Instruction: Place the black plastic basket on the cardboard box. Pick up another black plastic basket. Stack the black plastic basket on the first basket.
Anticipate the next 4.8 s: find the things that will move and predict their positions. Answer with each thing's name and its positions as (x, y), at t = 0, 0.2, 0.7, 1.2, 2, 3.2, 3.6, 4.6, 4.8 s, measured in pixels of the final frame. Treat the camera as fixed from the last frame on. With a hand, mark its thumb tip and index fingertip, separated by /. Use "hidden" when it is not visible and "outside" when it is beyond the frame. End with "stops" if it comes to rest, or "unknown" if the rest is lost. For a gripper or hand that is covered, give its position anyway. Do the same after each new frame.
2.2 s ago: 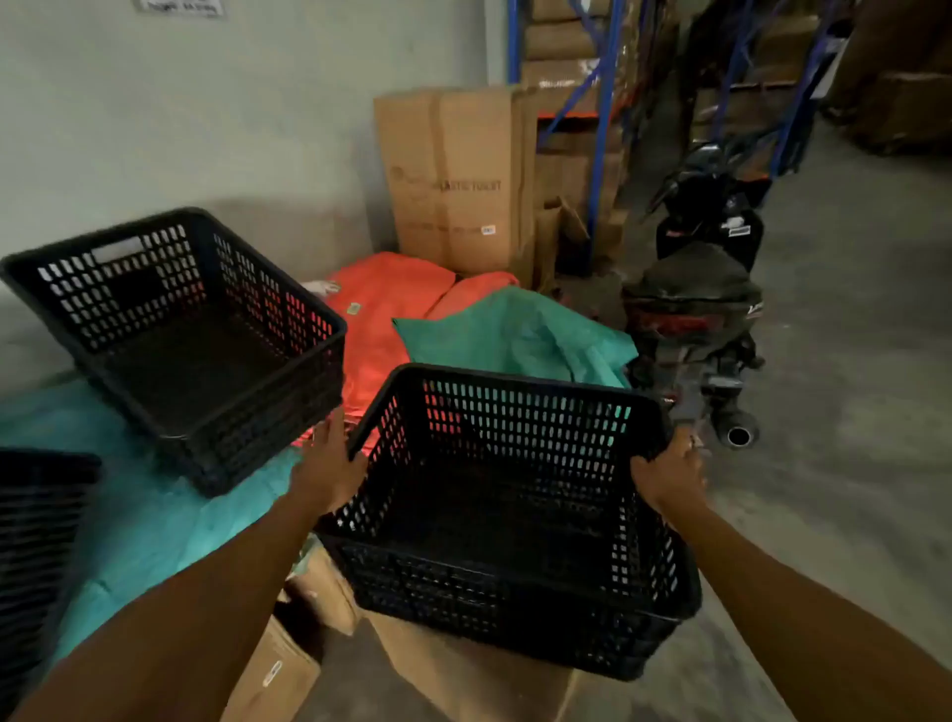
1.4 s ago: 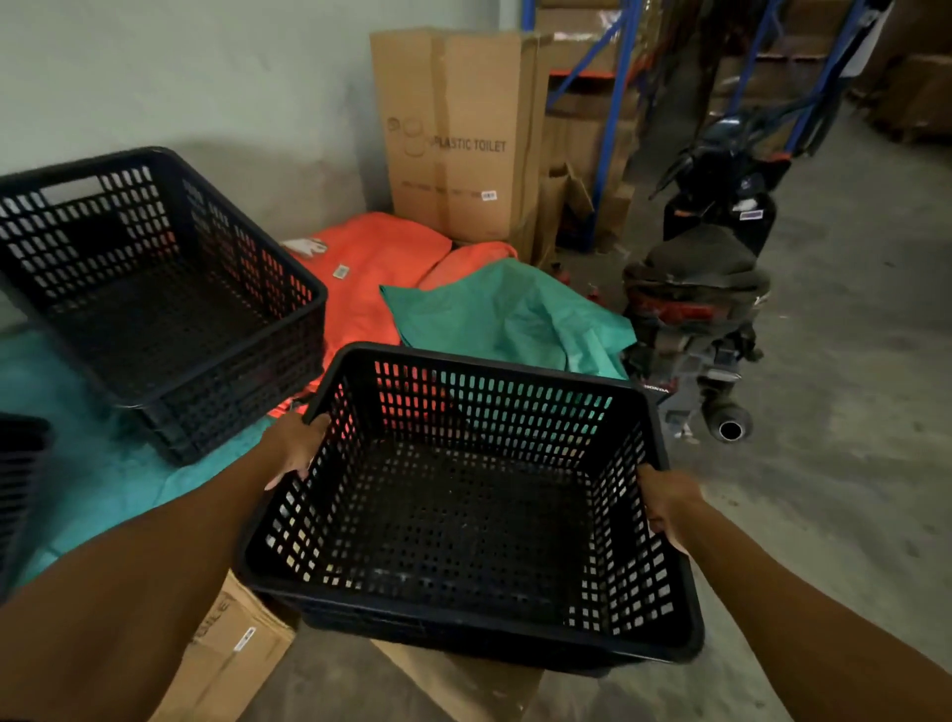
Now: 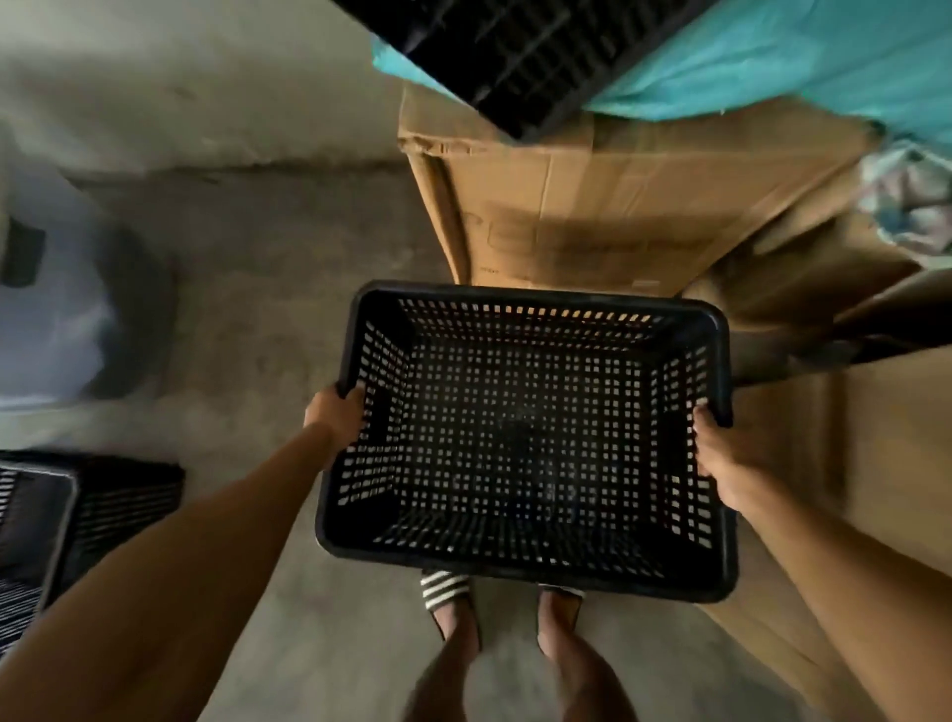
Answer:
black plastic basket: (528, 439) (524, 426) (522, 426) (516, 424) (509, 352) (509, 352) (509, 352) hidden hidden
black plastic basket: (521, 52) (521, 52) (521, 52) (521, 52) (521, 52) outside (592, 17) (532, 412) (533, 421)
left hand: (358, 388)/(354, 397) (392, 390)/(386, 395) (407, 404)/(402, 409) (412, 402)/(400, 389) outside outside outside (334, 325)/(348, 376) (347, 343)/(368, 386)
right hand: (699, 403)/(694, 433) (659, 406)/(658, 424) (639, 415)/(640, 426) (624, 414)/(647, 401) unknown

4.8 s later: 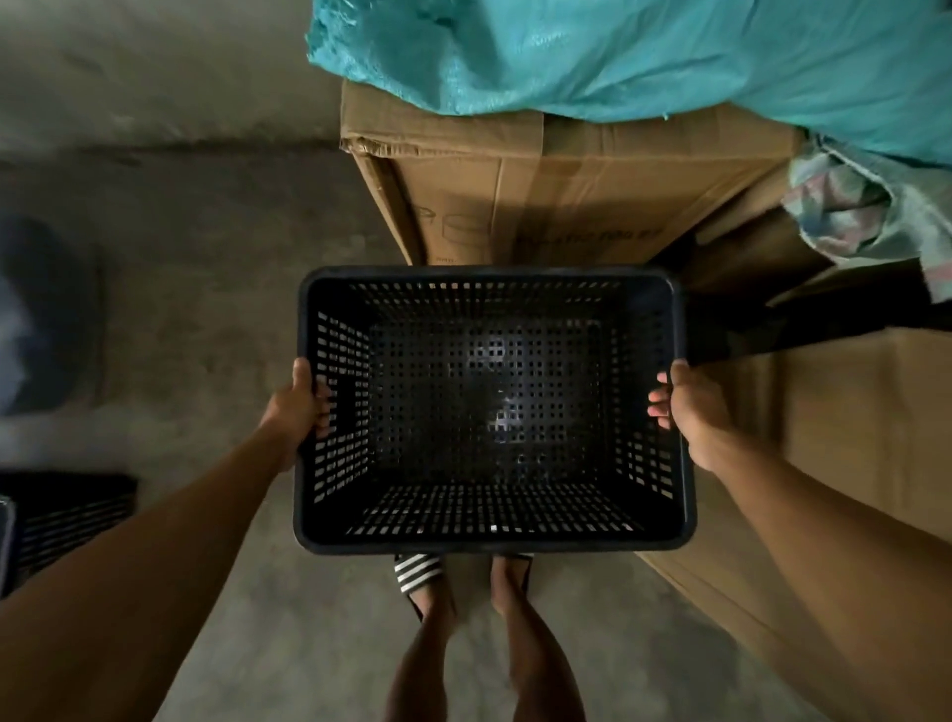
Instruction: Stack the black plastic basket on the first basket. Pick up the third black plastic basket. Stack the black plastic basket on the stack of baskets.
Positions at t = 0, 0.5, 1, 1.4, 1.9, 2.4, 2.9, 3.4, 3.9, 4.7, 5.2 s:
black plastic basket: (495, 409) (491, 429) (494, 430) (492, 425) (521, 345) stops
black plastic basket: outside outside outside outside outside outside outside outside outside outside (520, 307)
left hand: (302, 353)/(327, 396) (306, 367)/(332, 409) (302, 380)/(327, 424) (303, 380)/(332, 412) (389, 353)/(358, 329) outside unknown
right hand: (677, 360)/(653, 381) (676, 394)/(653, 412) (671, 383)/(651, 402) (670, 393)/(653, 409) (737, 399)/(762, 377) unknown

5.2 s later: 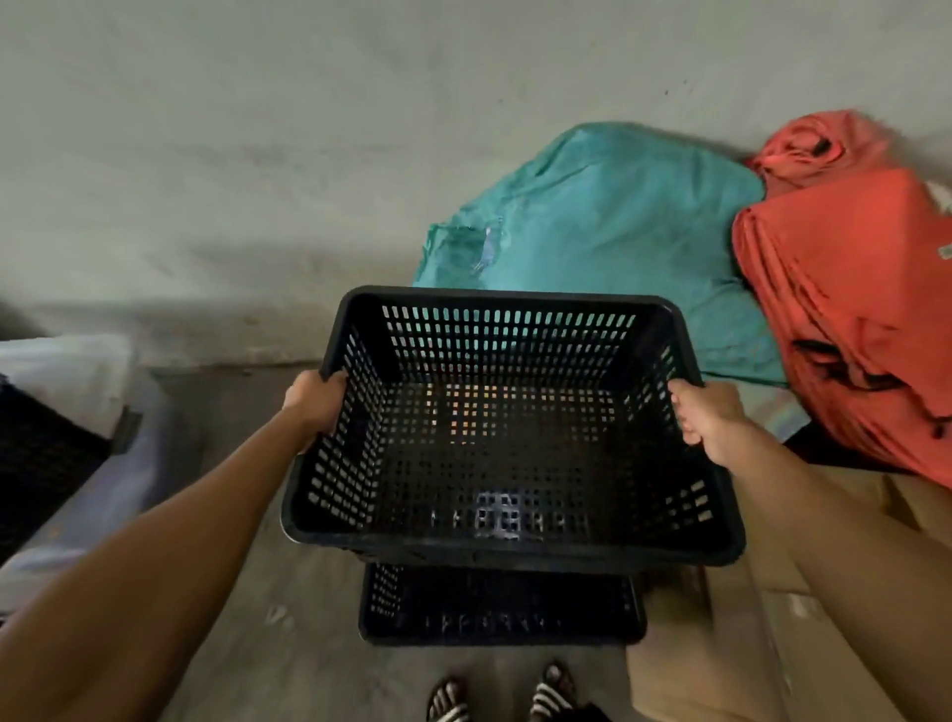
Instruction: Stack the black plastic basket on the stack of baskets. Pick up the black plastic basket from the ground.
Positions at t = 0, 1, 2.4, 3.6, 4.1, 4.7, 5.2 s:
black plastic basket: (510, 432) (510, 514) (520, 516) stops
left hand: (341, 376)/(337, 398) (341, 463)/(357, 485) (373, 490)/(337, 450) (352, 563)/(311, 523) outside/(75, 693) outside outside
right hand: (669, 390)/(680, 401) (664, 464)/(664, 490) (651, 453)/(683, 417) (591, 498)/(613, 456) (262, 620)/(275, 548) outside outside

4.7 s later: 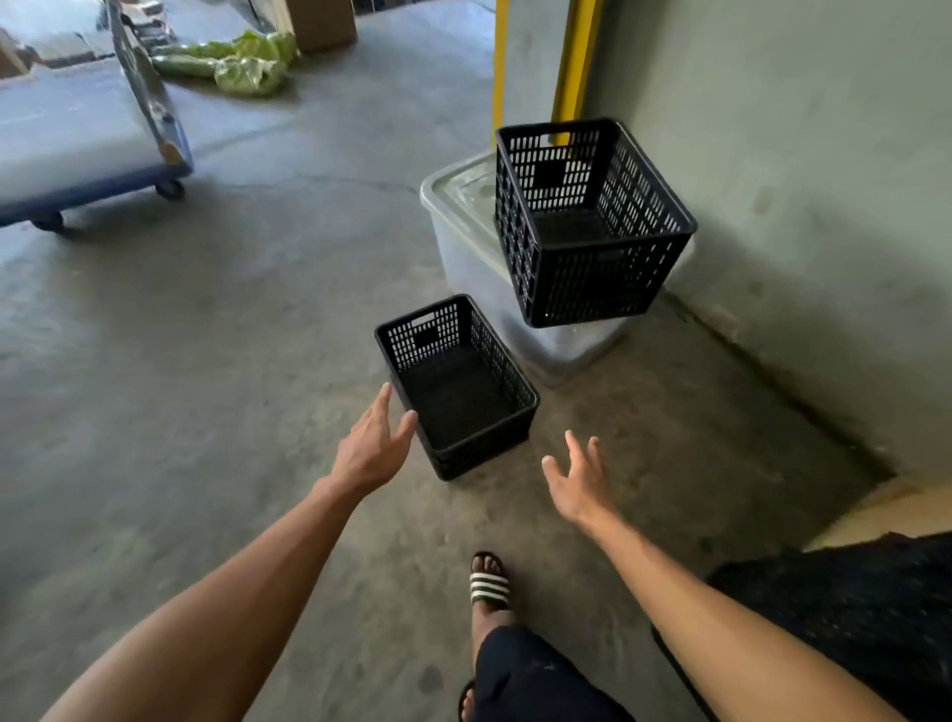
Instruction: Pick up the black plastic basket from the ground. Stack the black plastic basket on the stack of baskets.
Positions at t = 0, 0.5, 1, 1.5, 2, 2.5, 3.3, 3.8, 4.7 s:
black plastic basket: (455, 384) (455, 384) (461, 386) (463, 395) (445, 389) (447, 387) (656, 591) outside outside
left hand: (414, 411)/(387, 382) (388, 311)/(375, 300) (407, 309)/(404, 300) (420, 318)/(418, 315) (389, 298)/(385, 306) (368, 277)/(363, 291) (560, 317)/(536, 332) outside outside
right hand: (545, 456)/(569, 433) (482, 374)/(504, 377) (489, 394)/(509, 407) (499, 416)/(505, 424) (523, 397)/(528, 405) (541, 415)/(536, 421) outside unknown

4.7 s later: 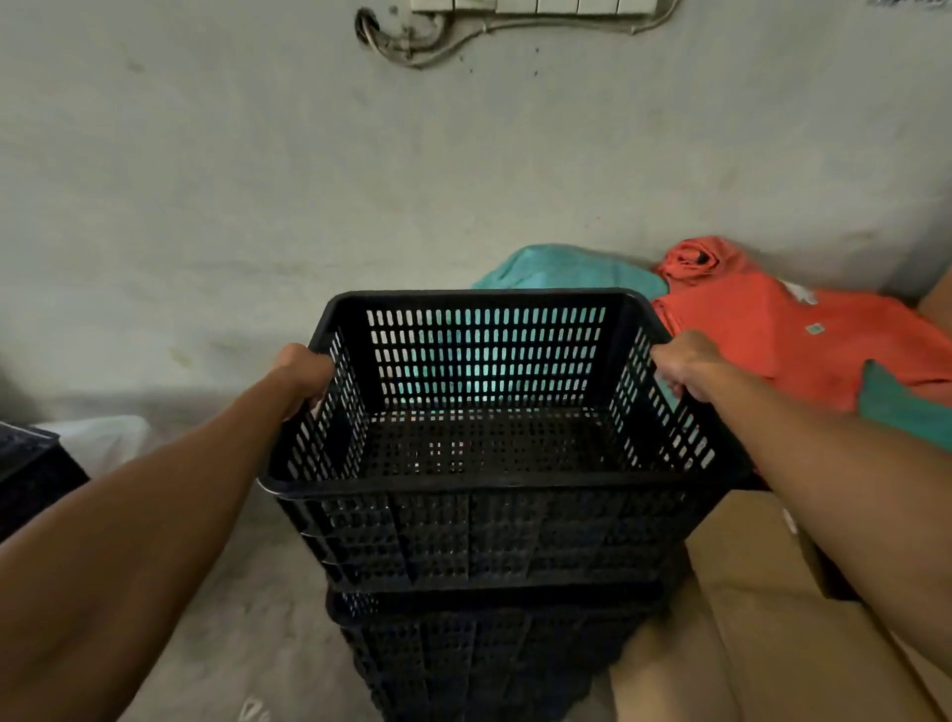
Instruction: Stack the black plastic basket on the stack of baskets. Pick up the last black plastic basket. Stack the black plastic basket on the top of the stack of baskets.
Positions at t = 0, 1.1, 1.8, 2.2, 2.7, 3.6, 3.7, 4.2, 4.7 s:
black plastic basket: (498, 439) (509, 462) (505, 458) (516, 460) (526, 428) stops
left hand: (317, 375)/(323, 384) (321, 403)/(331, 404) (371, 392)/(326, 347) (368, 412)/(335, 358) (375, 317)/(351, 268) (290, 372)/(262, 336) (229, 387)/(193, 350) outside outside
right hand: (663, 359)/(660, 376) (676, 390)/(660, 343) (656, 369)/(692, 329) (646, 401)/(678, 357) (614, 288)/(646, 249) (452, 323)/(465, 294) (388, 323)/(401, 291) outside outside

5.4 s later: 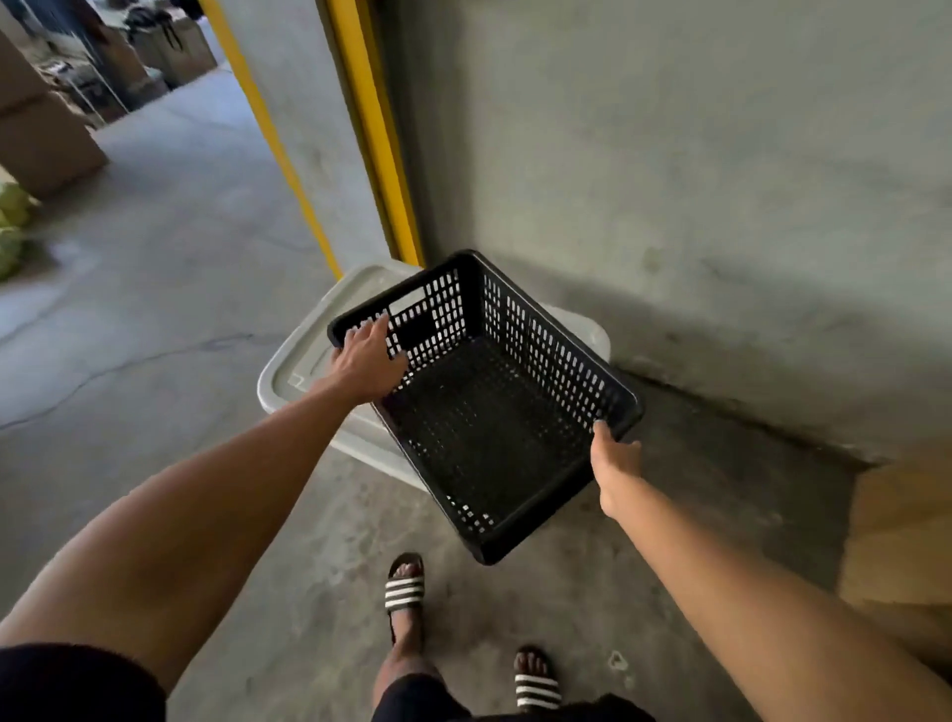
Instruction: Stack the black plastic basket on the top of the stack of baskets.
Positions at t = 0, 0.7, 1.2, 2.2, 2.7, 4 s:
black plastic basket: (483, 402) (477, 395) (474, 400) (666, 503) outside hidden
left hand: (403, 353)/(382, 313) (411, 292)/(413, 291) (409, 295)/(401, 309) (542, 329)/(527, 338) (781, 438)/(721, 436) unknown
right hand: (601, 420)/(632, 444) (581, 450)/(573, 464) (591, 459)/(585, 474) outside unknown

